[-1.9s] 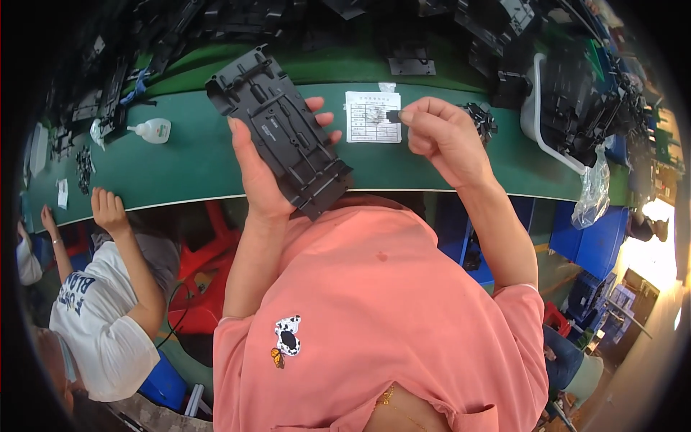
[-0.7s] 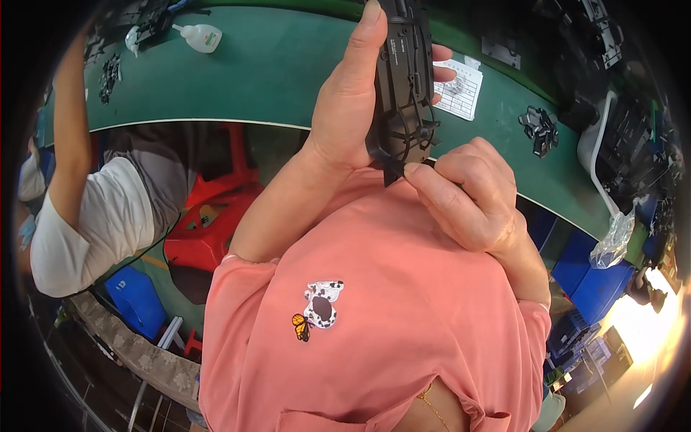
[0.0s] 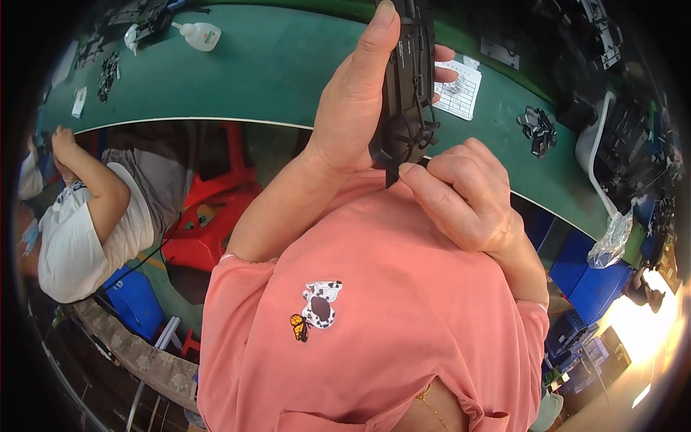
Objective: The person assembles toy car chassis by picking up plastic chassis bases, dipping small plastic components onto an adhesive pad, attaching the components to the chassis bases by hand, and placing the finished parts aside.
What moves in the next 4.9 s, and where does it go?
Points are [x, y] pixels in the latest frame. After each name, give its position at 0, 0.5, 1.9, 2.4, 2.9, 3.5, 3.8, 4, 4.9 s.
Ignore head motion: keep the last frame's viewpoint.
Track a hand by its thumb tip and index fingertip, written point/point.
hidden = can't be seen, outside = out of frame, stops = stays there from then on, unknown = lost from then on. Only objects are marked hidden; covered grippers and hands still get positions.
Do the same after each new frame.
black plastic toy car chassis: [407, 78] [382, 68] [372, 56] hidden hidden hidden hidden hidden hidden
small black plastic tab: [419, 163] [390, 152] [385, 158] hidden hidden hidden hidden hidden hidden
left hand: [370, 6]/[441, 49] [345, 8]/[402, 11] [308, 37]/[394, 10] unknown
right hand: [421, 181]/[408, 169] [443, 158]/[444, 150] [405, 161]/[400, 178] [464, 139]/[467, 142] [460, 134]/[465, 137] [451, 137]/[459, 139] [451, 133]/[460, 135] [447, 135]/[457, 139] [445, 143]/[456, 145]

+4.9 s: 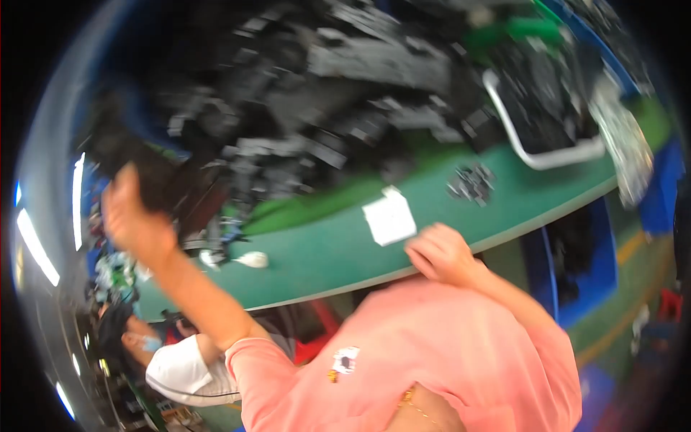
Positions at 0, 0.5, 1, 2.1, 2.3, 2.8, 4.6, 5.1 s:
black plastic toy car chassis: [151, 173] [291, 259] [326, 264] [336, 244] stops
small black plastic tab: hidden hidden [452, 192] [411, 220] [405, 211] [391, 215] [394, 213] [399, 209]
left hand: [127, 172]/[136, 162] [283, 269]/[283, 233] [313, 280]/[327, 240] [307, 246]/[333, 221] [307, 244]/[336, 220] [310, 244]/[338, 220] [311, 243]/[339, 222] [304, 245]/[335, 219]
right hand: [412, 253]/[417, 249] [482, 202]/[482, 197] [462, 194]/[456, 189] [416, 220]/[411, 216] [413, 213]/[411, 205] [402, 213]/[399, 210] [407, 211]/[401, 208] [404, 206]/[407, 207]

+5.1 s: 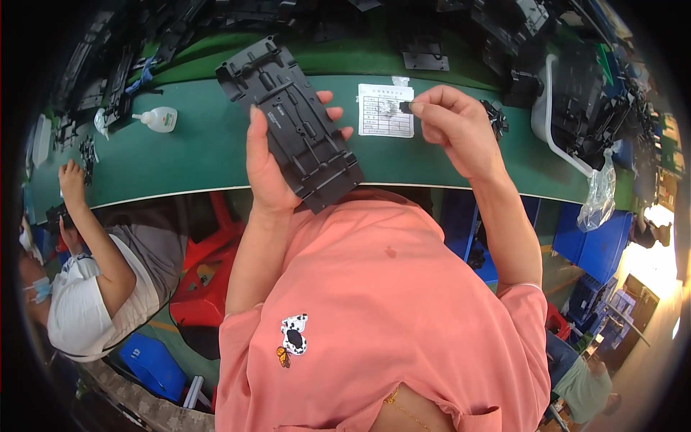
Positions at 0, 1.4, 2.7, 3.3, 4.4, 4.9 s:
black plastic toy car chassis: [292, 121] [284, 140] [270, 151] [282, 142] [283, 121] [281, 121]
small black plastic tab: [406, 107] [371, 191] [374, 192] [369, 188] hidden hidden
small black plastic tab: hidden hidden hidden hidden [500, 134] [471, 134]
left hand: [247, 111]/[308, 86] [203, 136]/[312, 89] [187, 218]/[323, 115] [187, 180]/[279, 87] [214, 121]/[277, 76] [216, 122]/[285, 78]
right hand: [416, 106]/[417, 109] [395, 205]/[388, 189] [384, 196]/[380, 208] [388, 194]/[383, 200] [505, 140]/[501, 127] [476, 139]/[472, 128]

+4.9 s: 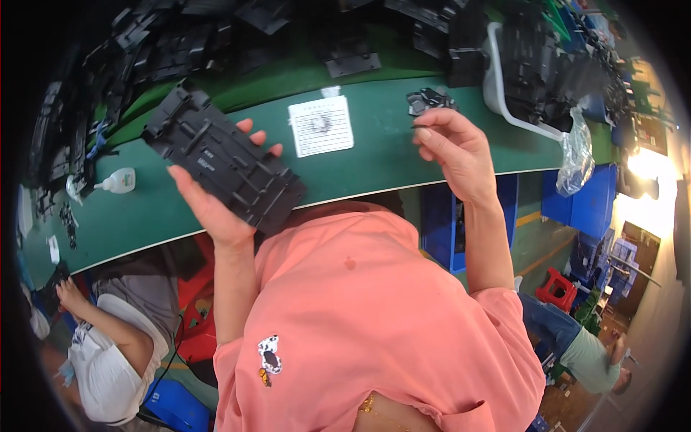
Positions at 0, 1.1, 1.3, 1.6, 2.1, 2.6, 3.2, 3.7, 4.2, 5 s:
small black plastic tab: [417, 127] [352, 124] [339, 113] [333, 116] [330, 116] [329, 115] [325, 129] [340, 123] [327, 125] [333, 146]
left hand: [167, 175]/[219, 117] [173, 168]/[234, 115] [174, 167]/[234, 114] [175, 165]/[234, 114] [173, 164]/[237, 113] stops
right hand: [422, 131]/[417, 121] [360, 124]/[355, 114] [352, 115]/[351, 106] [345, 114]/[346, 107] [342, 115]/[342, 106] [340, 118]/[340, 110] [339, 129]/[339, 121] [349, 119]/[354, 122] [346, 127]/[345, 121] [342, 139]/[346, 144]

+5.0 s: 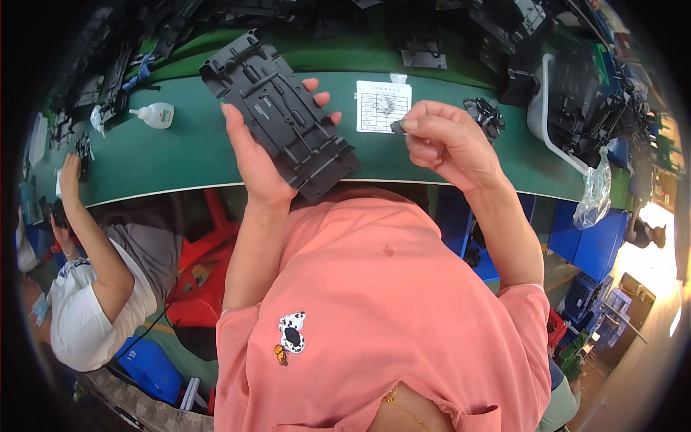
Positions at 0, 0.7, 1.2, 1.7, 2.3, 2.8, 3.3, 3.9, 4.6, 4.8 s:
black plastic toy car chassis: [280, 114] [291, 125] [293, 128] [292, 132] [253, 133] [273, 135] [237, 108] hidden hidden [72, 72]
small black plastic tab: [397, 127] [356, 190] [355, 194] [351, 198] [303, 205] [323, 211] [307, 196] hidden hidden hidden
left hand: [219, 112]/[287, 74] [227, 87]/[323, 81] [228, 89]/[326, 79] [234, 86]/[323, 78] [191, 144]/[256, 67] [224, 186]/[276, 74] [177, 144]/[261, 70] unknown
right hand: [408, 123]/[410, 128] [356, 205]/[343, 198] [360, 216]/[343, 201] [360, 219]/[341, 204] [351, 193]/[351, 202] [345, 206]/[349, 222] [347, 191]/[348, 200] [403, 159]/[407, 160] stops

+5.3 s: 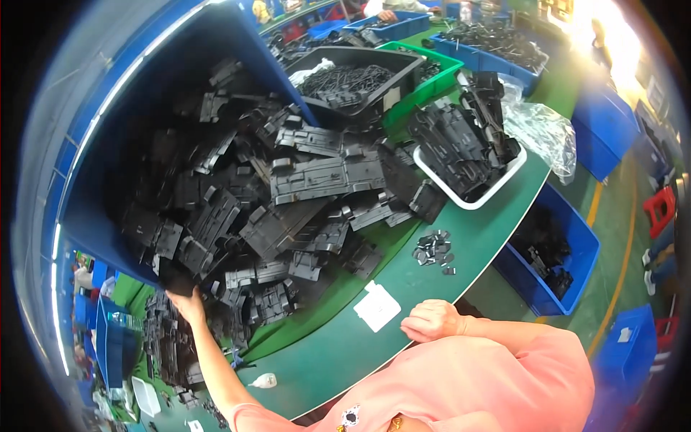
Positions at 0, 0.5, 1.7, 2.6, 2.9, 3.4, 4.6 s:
black plastic toy car chassis: [175, 270] [171, 301] [330, 351] [316, 383] [330, 377] [330, 367] [327, 353]
left hand: [195, 289]/[164, 290] [182, 301]/[175, 310] [280, 367]/[325, 328] [312, 366]/[314, 355] [289, 376]/[294, 336] [288, 389]/[297, 348] [288, 370]/[301, 335]
right hand: [407, 327]/[410, 325] [414, 320]/[414, 317] [416, 324]/[412, 321] [386, 371]/[379, 373] [385, 360]/[380, 359] [406, 345]/[398, 334] [612, 403]/[600, 407]

